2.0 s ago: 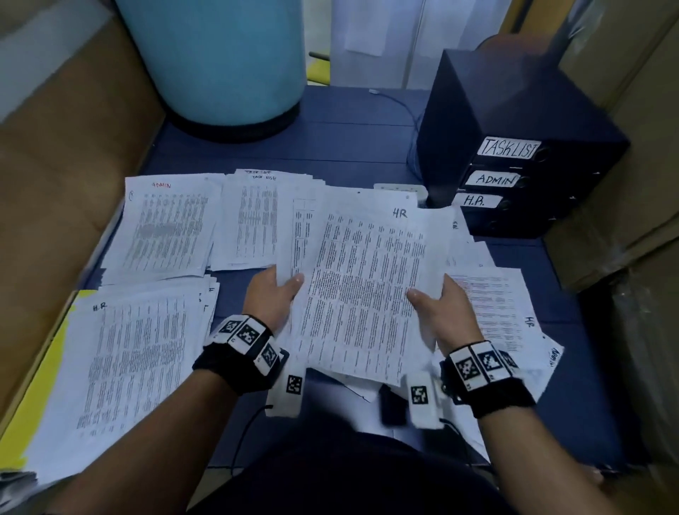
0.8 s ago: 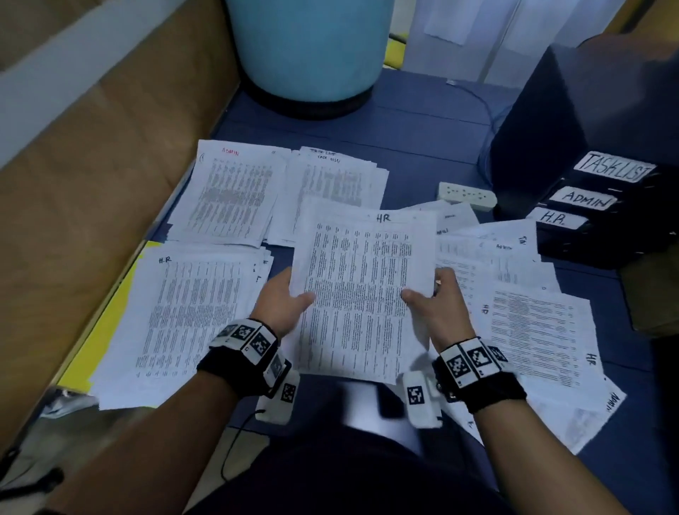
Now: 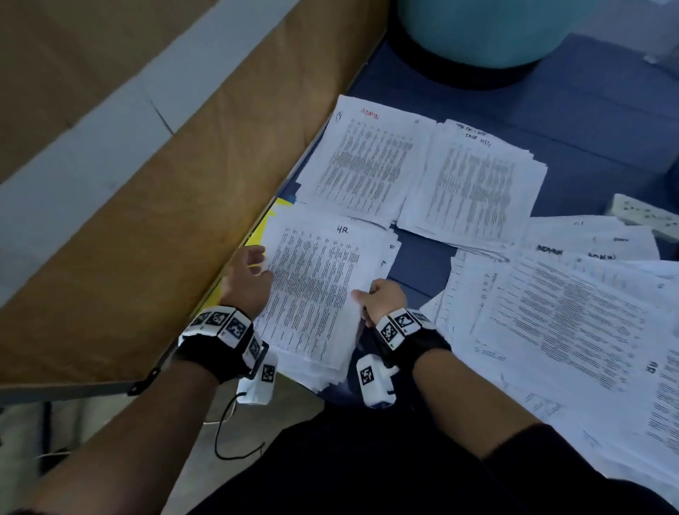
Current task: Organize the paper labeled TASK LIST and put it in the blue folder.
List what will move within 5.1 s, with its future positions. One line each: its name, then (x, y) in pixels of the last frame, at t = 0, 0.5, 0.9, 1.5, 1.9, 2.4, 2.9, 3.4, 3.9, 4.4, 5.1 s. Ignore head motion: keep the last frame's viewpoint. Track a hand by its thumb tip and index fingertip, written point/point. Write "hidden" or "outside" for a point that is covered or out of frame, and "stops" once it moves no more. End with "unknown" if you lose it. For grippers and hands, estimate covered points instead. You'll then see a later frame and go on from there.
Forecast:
printed sheet labeled HR: (573, 324) (573, 324) (579, 331) (607, 334) (539, 327) (470, 294) (470, 294) (440, 283) (323, 287) (300, 276) (300, 276)
printed sheet labeled ADMIN in bold scribble: hidden hidden hidden hidden (639, 367) (596, 340) (665, 331) (520, 306) (487, 271) (472, 256) (431, 193)
left hand: (269, 269)/(266, 253) (449, 287)/(459, 273) (512, 339)/(512, 316) (537, 321)/(534, 268) (517, 279)/(507, 272) (445, 268)/(434, 262) (447, 275)/(431, 268) (470, 285)/(470, 275) (285, 278)/(275, 265) (387, 253)/(371, 223) (356, 227)/(342, 202)
right hand: (351, 293)/(370, 300) (538, 332)/(549, 347) (624, 393)/(662, 403) outside outside (638, 398)/(658, 402) outside (585, 359)/(585, 353) (544, 320)/(543, 316) (525, 311)/(527, 308) (466, 246)/(470, 231)

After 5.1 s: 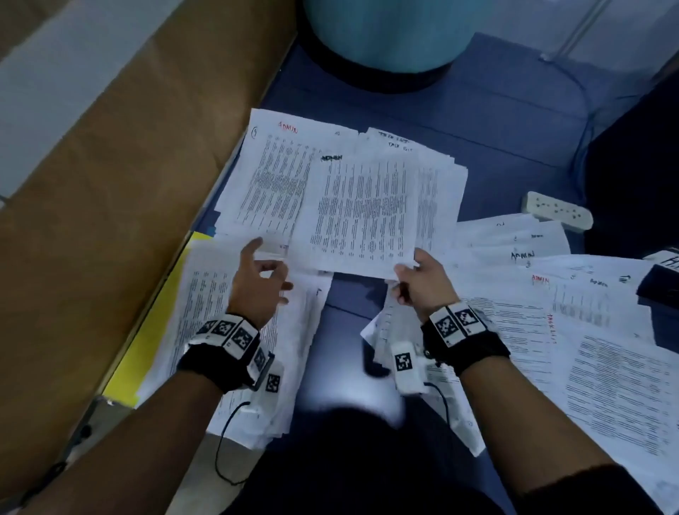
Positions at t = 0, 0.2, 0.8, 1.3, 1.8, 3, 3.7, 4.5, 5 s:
printed sheet labeled ADMIN in bold scribble: (358, 216) (314, 193) (297, 185) stops
printed sheet with small red TASK LIST label: (509, 334) (509, 334) (509, 334) (474, 337) (534, 349) (493, 269) (424, 200) (472, 244) (472, 244)
bunch of sheets with large red TASK LIST label: hidden hidden hidden hidden hidden (449, 347) (449, 347) (473, 336) (543, 364)
left hand: (281, 264)/(262, 238) (240, 284)/(225, 261) (311, 289)/(318, 274) (441, 354)/(436, 326) (461, 344)/(451, 294) (393, 309)/(387, 296) (326, 288)/(330, 279) (426, 342)/(424, 320) (494, 336)/(497, 291)
right hand: (397, 269)/(399, 253) (359, 241)/(368, 226) (400, 264)/(406, 272) (545, 388)/(568, 388) (645, 395)/(640, 398) (519, 338)/(510, 334) (435, 246)/(445, 253) (550, 383)/(567, 394) outside

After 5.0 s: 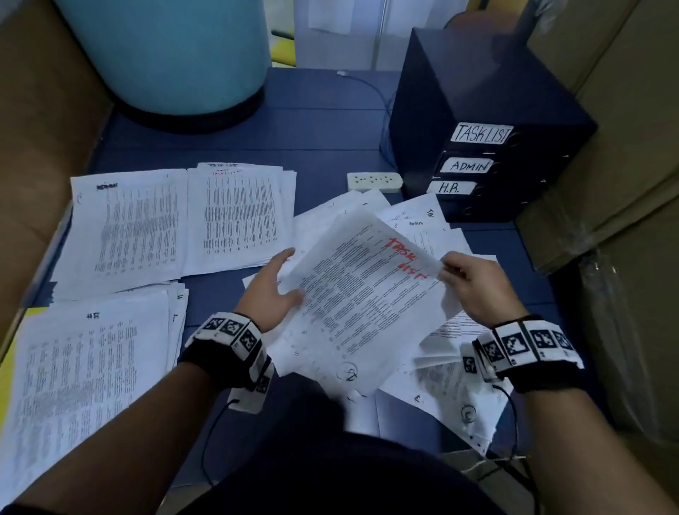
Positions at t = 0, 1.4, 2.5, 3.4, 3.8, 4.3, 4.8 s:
bunch of sheets with large red TASK LIST label: (361, 297) (459, 237) (366, 255) (406, 247) (451, 238) (341, 283) (424, 227)
left hand: (303, 288)/(297, 253) (272, 272)/(280, 256) (281, 256)/(283, 233) (275, 258)/(266, 277) (268, 258)/(268, 254) (280, 259)/(284, 256) (273, 259)/(280, 254)
right hand: (439, 273)/(441, 280) (487, 276)/(491, 291) (414, 278)/(411, 263) (442, 277)/(442, 265) (478, 275)/(477, 264) (399, 288)/(392, 275) (454, 267)/(455, 262)

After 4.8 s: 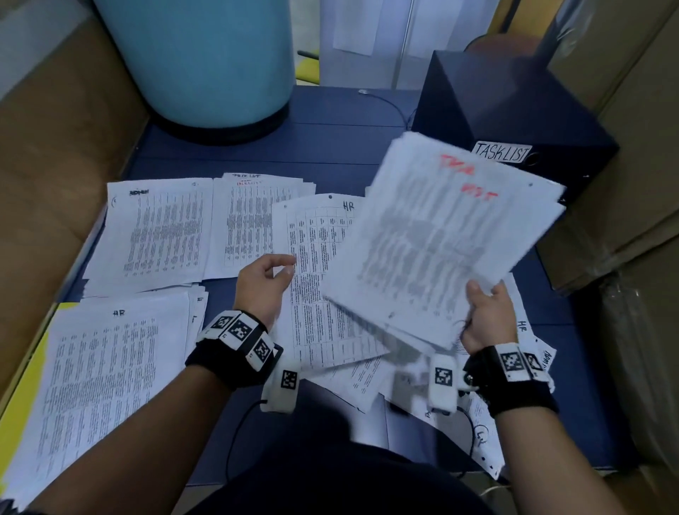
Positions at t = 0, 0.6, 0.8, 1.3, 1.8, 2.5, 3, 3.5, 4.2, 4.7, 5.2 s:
bunch of sheets with large red TASK LIST label: (440, 242) (385, 274) (379, 276) (278, 269) (246, 206) (247, 216) stops
printed sheet labeled HR: (324, 281) (302, 264) (270, 285) (196, 334) (131, 378) (101, 384) stops
bunch of printed sheets labeled HR: hidden hidden hidden hidden (328, 317) (328, 317) (341, 309) (357, 308) (376, 301) (397, 283) (353, 278)
left hand: (291, 267)/(298, 262) (315, 266)/(323, 277) (301, 248)/(307, 288) (224, 288)/(225, 285) (67, 371)/(69, 355) (191, 298)/(189, 276) (313, 332)/(310, 311) (304, 314)/(295, 278) (312, 292)/(310, 296) (280, 322)/(284, 300) (232, 302)/(234, 285)
right hand: (469, 282)/(471, 278) (431, 295)/(425, 278) (429, 290)/(423, 281) (338, 313)/(332, 302) (298, 237)/(299, 236) (334, 247)/(343, 250) (398, 320)/(421, 308) (438, 302)/(434, 307) (427, 313)/(426, 296) (484, 281)/(480, 284) (431, 287)/(420, 283)

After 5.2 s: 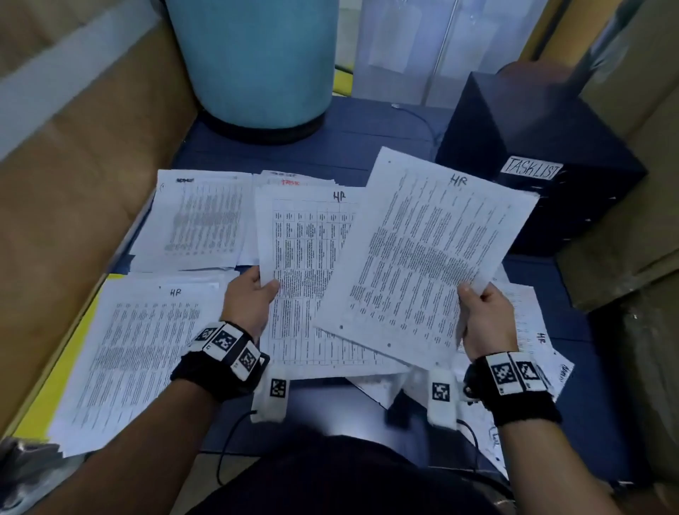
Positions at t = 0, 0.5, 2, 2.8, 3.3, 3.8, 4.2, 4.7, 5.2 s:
bunch of printed sheets labeled HR: (387, 271) (335, 291) (293, 302) (170, 353) (143, 350) stops
printed sheet labeled ADMIN: hidden hidden (386, 289) (386, 289) (353, 311) (390, 290) (372, 275) (296, 291) (294, 295)
printed sheet labeled ADMIN: hidden hidden hidden hidden hidden hidden hidden (389, 327) (408, 310)
left hand: (276, 282)/(277, 267) (267, 278)/(266, 268) (235, 291)/(231, 281) (158, 322)/(143, 285) (314, 331)/(305, 308) (322, 321)/(310, 299) (331, 293)/(331, 280) (253, 301)/(251, 301) (255, 298)/(255, 299)
right hand: (460, 285)/(451, 280) (381, 302)/(378, 290) (334, 296)/(345, 279) (332, 321)/(340, 321) (387, 342)/(399, 343) (422, 327)/(417, 316) (408, 322)/(404, 312) (384, 363)/(429, 349) (443, 339)/(440, 337)

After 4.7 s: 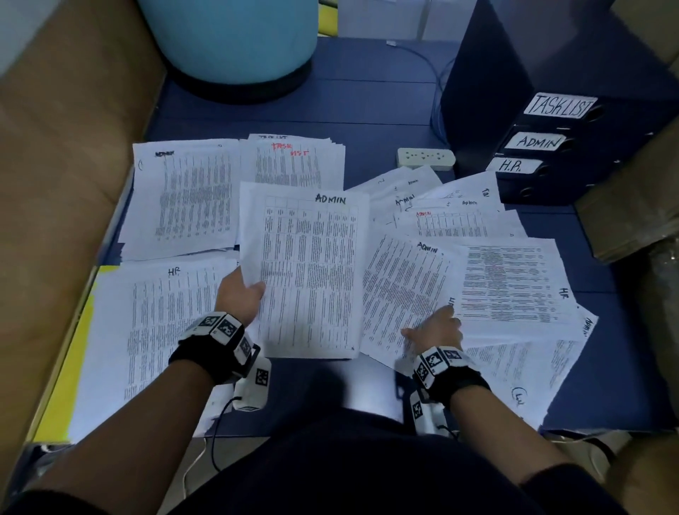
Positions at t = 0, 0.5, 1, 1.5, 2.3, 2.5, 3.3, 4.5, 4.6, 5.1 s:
printed sheet labeled ADMIN: (304, 271) (304, 274) (353, 279) (299, 270) (351, 276) (375, 265) (243, 219) (187, 199) stops
printed sheet labeled ADMIN: (403, 295) (425, 277) (424, 279) (366, 264) hidden hidden hidden hidden hidden hidden
printed sheet labeled Admin: hidden hidden hidden (394, 283) (440, 251) (434, 197) hidden hidden hidden hidden
printed sheet labeled HR: hidden hidden hidden hidden hidden hidden (395, 269) (395, 269) (395, 269) (416, 285)
left hand: (259, 283)/(256, 283) (260, 280)/(260, 280) (305, 286)/(308, 271) (264, 286)/(257, 276) (316, 282)/(304, 267) (333, 277)/(332, 257) (200, 261)/(193, 249) (322, 281)/(322, 266) (347, 293)/(342, 274) (361, 322)/(348, 297)
right hand: (401, 332)/(447, 314) (464, 305)/(460, 303) (415, 300)/(409, 301) (419, 303)/(440, 292) (453, 266)/(443, 263) (441, 261)/(430, 255) (306, 266)/(299, 260) (410, 282)/(418, 286) (447, 297)/(456, 297) (467, 305)/(468, 307)

